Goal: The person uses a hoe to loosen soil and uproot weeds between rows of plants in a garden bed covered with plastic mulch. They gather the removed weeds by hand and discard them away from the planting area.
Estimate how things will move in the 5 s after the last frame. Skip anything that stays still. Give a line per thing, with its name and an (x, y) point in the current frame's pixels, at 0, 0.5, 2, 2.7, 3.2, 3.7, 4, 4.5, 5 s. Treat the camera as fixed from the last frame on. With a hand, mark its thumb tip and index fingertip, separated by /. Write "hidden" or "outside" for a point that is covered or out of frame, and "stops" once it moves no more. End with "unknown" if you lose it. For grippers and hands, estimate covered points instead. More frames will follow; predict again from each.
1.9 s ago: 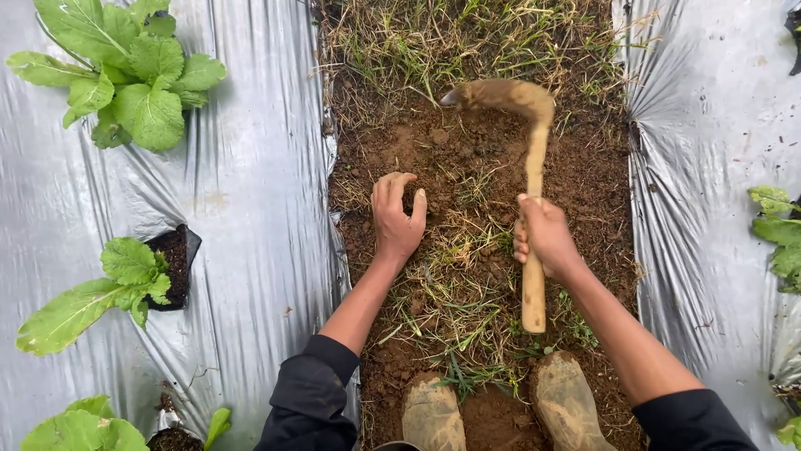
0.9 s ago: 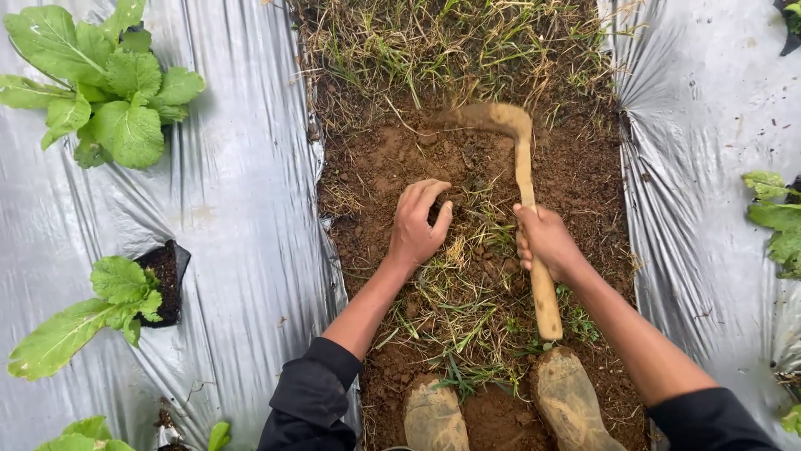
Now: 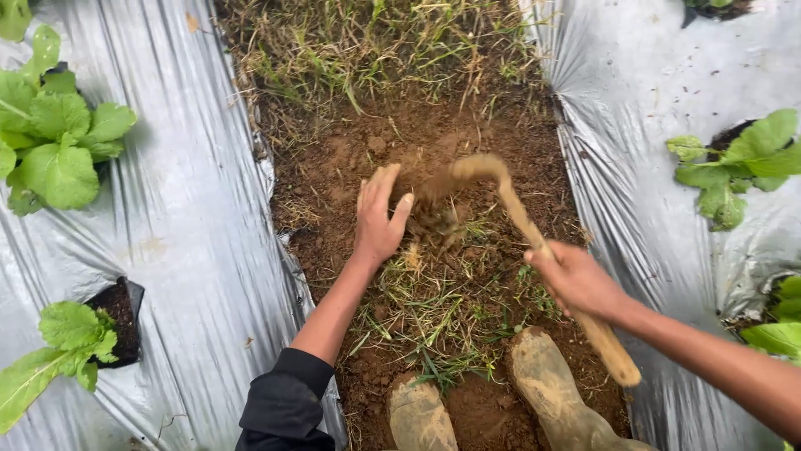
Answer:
curved hand hoe with wooden handle: (526, 225) (690, 73) (590, 175) (604, 139) (583, 146) (614, 163) (582, 186) (588, 131) (571, 166)
left hand: (412, 195)/(401, 167) (505, 207)/(508, 177) (503, 95)/(501, 95) (512, 93)/(502, 99) (515, 93)/(508, 98) (511, 116)/(504, 126) (510, 118)/(500, 128) (505, 95)/(504, 60) (488, 95)/(485, 96)
right hand: (534, 257)/(532, 276) (668, 126)/(669, 144) (565, 214)/(557, 224) (575, 172)/(570, 181) (556, 182)/(548, 190) (585, 197)/(576, 206) (559, 220)/(548, 230) (559, 159)/(552, 167) (548, 197)/(536, 205)

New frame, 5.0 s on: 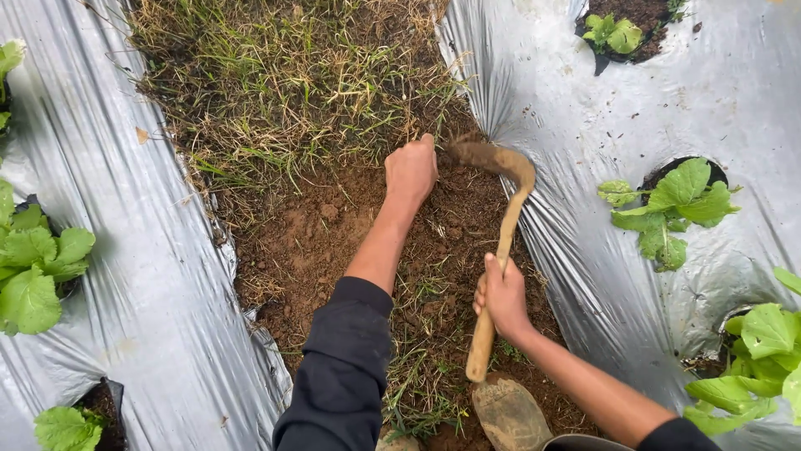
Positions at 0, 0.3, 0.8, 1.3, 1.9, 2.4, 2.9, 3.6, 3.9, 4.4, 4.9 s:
curved hand hoe with wooden handle: (508, 225) (499, 200) (493, 214) (489, 197) (503, 223) (497, 172) (486, 205) (506, 222) (494, 217) (471, 267) (520, 193)
left hand: (431, 155)/(429, 156) (429, 160)/(426, 166) (418, 161)/(411, 164) (412, 160)/(405, 157) (404, 170)/(402, 179) (404, 170)/(402, 179) (401, 168)/(400, 178) (396, 165)/(400, 176) (387, 177)/(387, 188) (389, 170)/(386, 160) (421, 180)/(402, 179)
right hand: (489, 259)/(480, 266) (480, 229)/(471, 237) (475, 243)/(468, 252) (473, 224)/(466, 234) (486, 252)/(479, 261) (479, 202)/(471, 213) (474, 230)/(468, 242) (494, 250)/(488, 260) (483, 245)/(477, 258) (470, 297)/(466, 313) (497, 227)/(495, 237)

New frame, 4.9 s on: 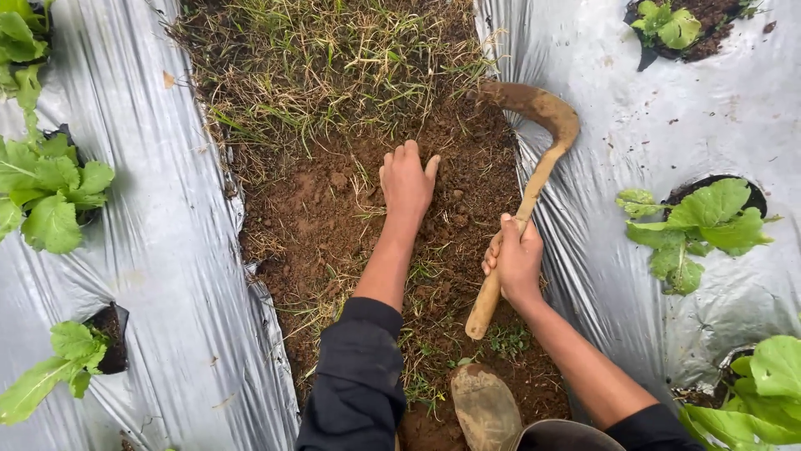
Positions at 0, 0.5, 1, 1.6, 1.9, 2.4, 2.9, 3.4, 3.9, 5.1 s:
curved hand hoe with wooden handle: (534, 185) (505, 232) (537, 172) (521, 197) (535, 190) (517, 191) (487, 182) (478, 177) (468, 152) (475, 227)
left hand: (438, 159)/(418, 155) (408, 204)/(398, 214) (460, 122)/(450, 128) (405, 192)/(401, 167) (500, 166)/(487, 149) (404, 189)/(398, 179) (408, 171)/(396, 147) (410, 178)/(390, 150) (411, 177)/(377, 145) (392, 158)/(383, 139)
right hand: (504, 217)/(500, 227) (484, 268)/(477, 276) (507, 207)/(502, 216) (493, 228)/(485, 236) (502, 225)/(494, 230) (491, 222)/(483, 231) (476, 206)/(466, 218) (468, 203)/(458, 214) (459, 179)/(450, 190) (474, 256)/(468, 270)

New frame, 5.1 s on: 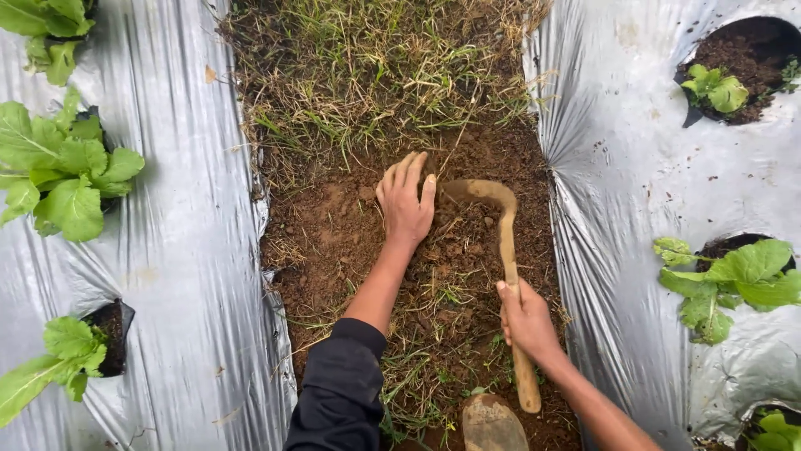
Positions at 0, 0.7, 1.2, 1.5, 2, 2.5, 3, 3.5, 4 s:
curved hand hoe with wooden handle: (508, 257) (525, 238) (524, 244) (575, 196) (516, 217) (504, 211) (469, 209) (492, 206) (505, 215)
left hand: (430, 180)/(422, 160) (463, 169)/(451, 166) (452, 178)/(444, 170) (447, 204)/(445, 203) (414, 212)/(413, 198) (427, 167)/(435, 130) (399, 152)/(398, 163) (397, 158)/(397, 171) (394, 159)/(393, 172)
right hand: (505, 286)/(497, 299) (522, 263)/(511, 274) (519, 273)/(509, 290) (557, 225)/(544, 239) (505, 242)/(495, 256) (492, 236)/(482, 247) (454, 234)/(445, 246) (469, 236)/(460, 242) (484, 245)/(474, 252)

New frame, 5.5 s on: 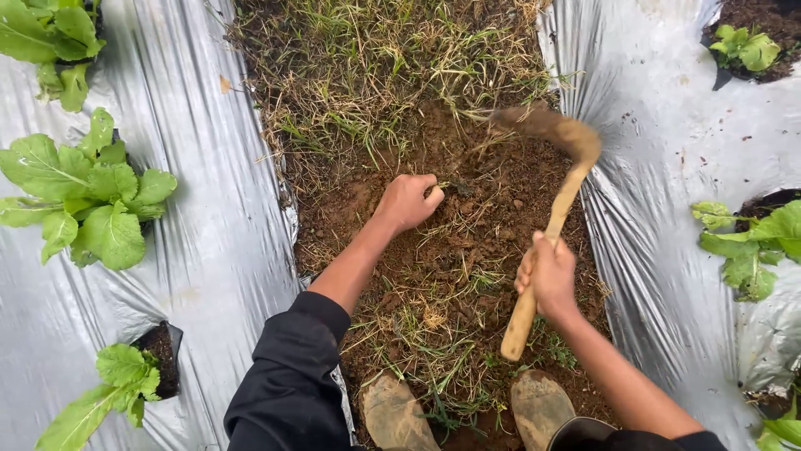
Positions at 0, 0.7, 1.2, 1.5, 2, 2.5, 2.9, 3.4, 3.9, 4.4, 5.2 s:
curved hand hoe with wooden handle: (562, 204) (536, 208) (534, 214) (509, 207) (499, 169) (481, 174) (477, 155) (484, 172) (479, 179) (486, 168) (502, 143)
left hand: (435, 193)/(428, 208) (441, 140)/(421, 131) (412, 161)/(408, 155) (421, 155)/(414, 144) (381, 138)/(376, 145) (377, 145)/(376, 161) (376, 150)/(375, 167) (374, 150)/(372, 170) (375, 150)/(372, 170) (375, 152)/(372, 171) (377, 158)/(373, 175)
right hand: (537, 236)/(528, 245) (525, 238)/(517, 249) (518, 242)/(511, 252) (495, 231)/(491, 245) (490, 193)/(482, 207) (472, 198)/(462, 210) (467, 181)/(461, 194) (475, 198)/(469, 213) (473, 205)/(467, 219) (480, 195)/(472, 207) (485, 178)/(476, 187)

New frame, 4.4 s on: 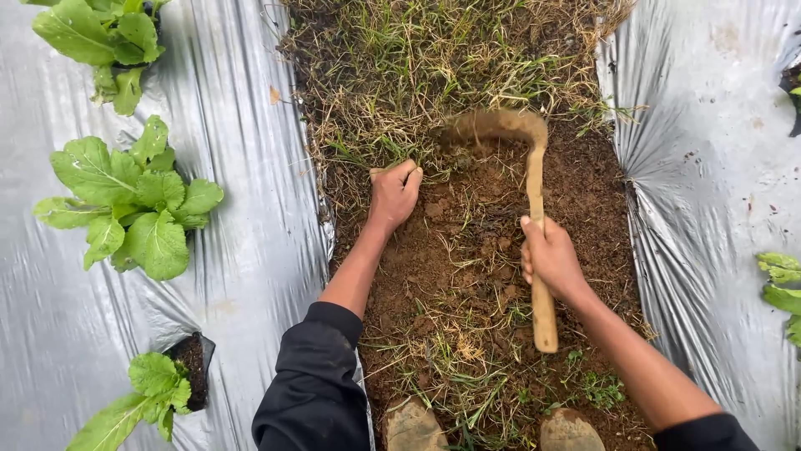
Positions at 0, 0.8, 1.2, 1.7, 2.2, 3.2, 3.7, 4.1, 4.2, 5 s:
curved hand hoe with wooden handle: (534, 197) (556, 173) (523, 243) (536, 233) (545, 269) (525, 240) (552, 265) (622, 244) (606, 242) (549, 255)
left hand: (417, 170)/(413, 190) (419, 176)/(413, 194) (416, 183)/(414, 199) (421, 197)/(420, 213) (424, 174)/(400, 179) (435, 199)/(436, 213) (478, 236)/(467, 249) (443, 235)/(443, 239) (449, 242)/(447, 247) (462, 240)/(440, 206)
right hand: (526, 224)/(517, 234) (534, 208)/(524, 216) (523, 270)/(516, 283) (535, 260)/(528, 275) (547, 302)/(540, 306) (524, 266)/(520, 280) (552, 292)/(548, 304) (610, 276)/(601, 291) (592, 266)/(586, 280) (546, 279)/(556, 295)

